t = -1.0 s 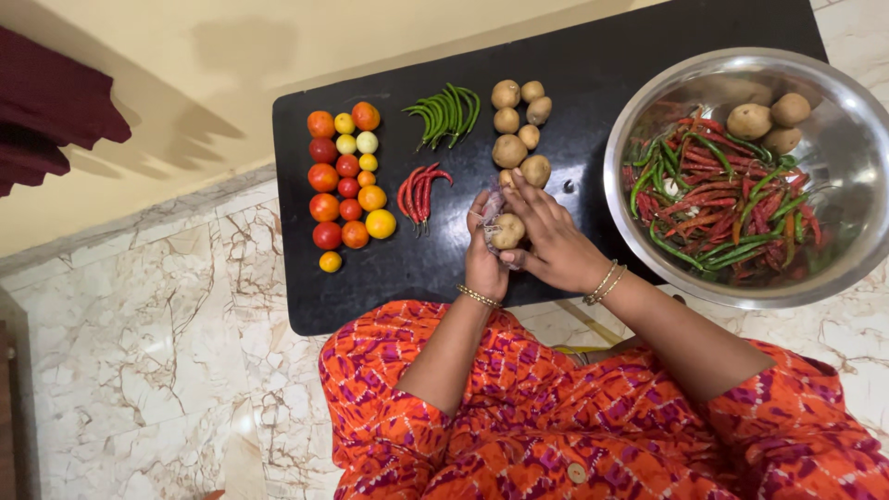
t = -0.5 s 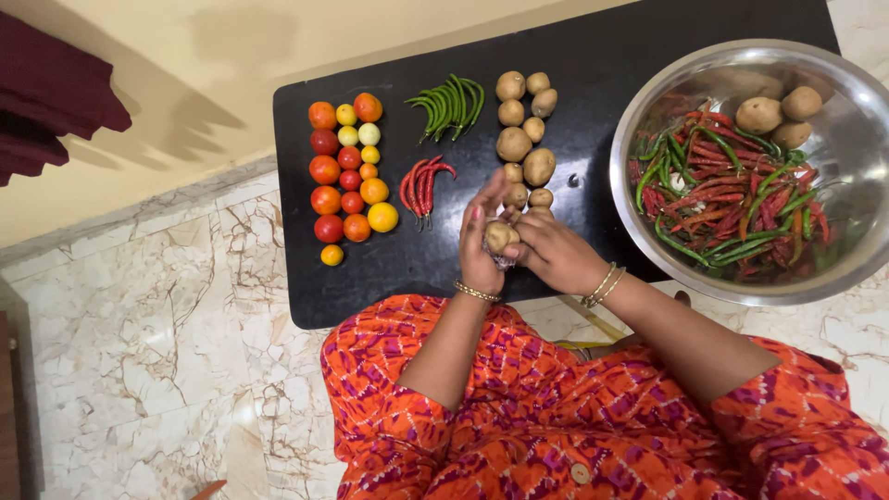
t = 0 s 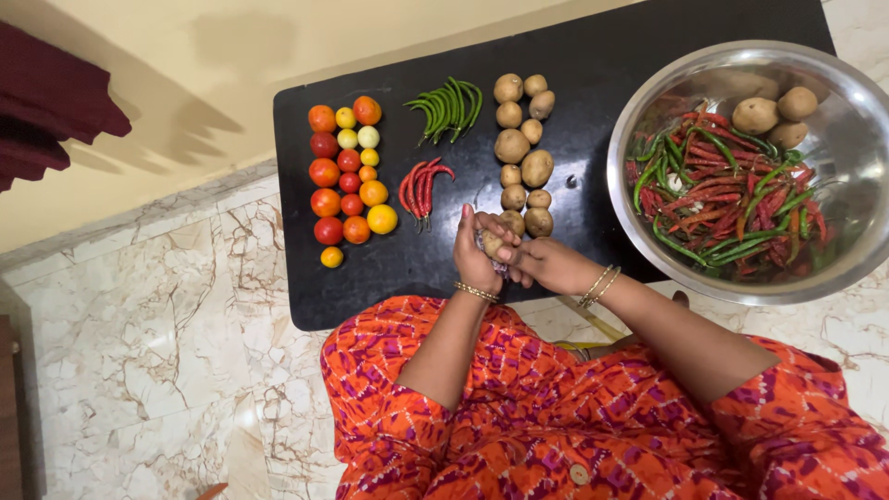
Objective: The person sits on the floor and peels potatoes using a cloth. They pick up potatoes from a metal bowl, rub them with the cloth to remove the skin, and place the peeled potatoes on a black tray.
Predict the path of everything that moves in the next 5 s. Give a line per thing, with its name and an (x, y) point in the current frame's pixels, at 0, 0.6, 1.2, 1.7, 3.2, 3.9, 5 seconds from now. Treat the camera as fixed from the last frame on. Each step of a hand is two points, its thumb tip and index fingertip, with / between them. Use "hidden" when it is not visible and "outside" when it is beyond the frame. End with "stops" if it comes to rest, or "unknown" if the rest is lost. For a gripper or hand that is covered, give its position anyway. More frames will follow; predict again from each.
small brown potato: (495, 246) (501, 241) (505, 260) (496, 259) (487, 234) (512, 245) (554, 225)
small pale patterned cloth: (493, 261) (492, 253) (494, 260) (495, 238) (482, 215) hidden (518, 236)
left hand: (462, 209)/(492, 234) (465, 202)/(501, 213) (483, 208)/(531, 190) (473, 196)/(516, 186) (454, 203)/(488, 210) (497, 197)/(516, 233) (513, 206)/(523, 216)
right hand: (502, 253)/(518, 279) (508, 260)/(509, 225) (508, 272)/(506, 274) (502, 283)/(519, 266) (498, 254)/(490, 224) (512, 266)/(511, 230) (555, 241)/(563, 216)

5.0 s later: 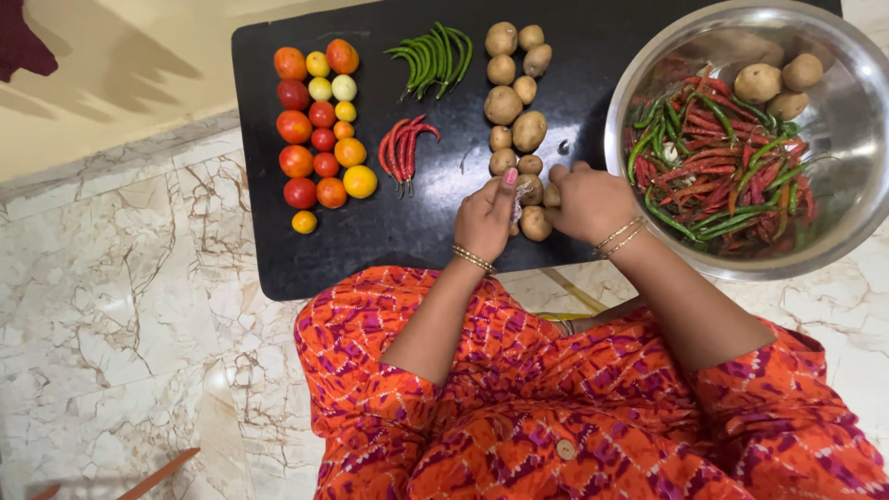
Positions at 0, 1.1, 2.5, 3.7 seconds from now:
small brown potato: (553, 194) hidden (578, 215) (578, 215)
left hand: (512, 173)/(520, 185) (514, 179)/(519, 190) (529, 180)/(522, 206) (532, 183)/(523, 211)
right hand: (551, 211)/(562, 185) (555, 221)/(563, 205) (726, 102)/(787, 58) (733, 100)/(790, 65)

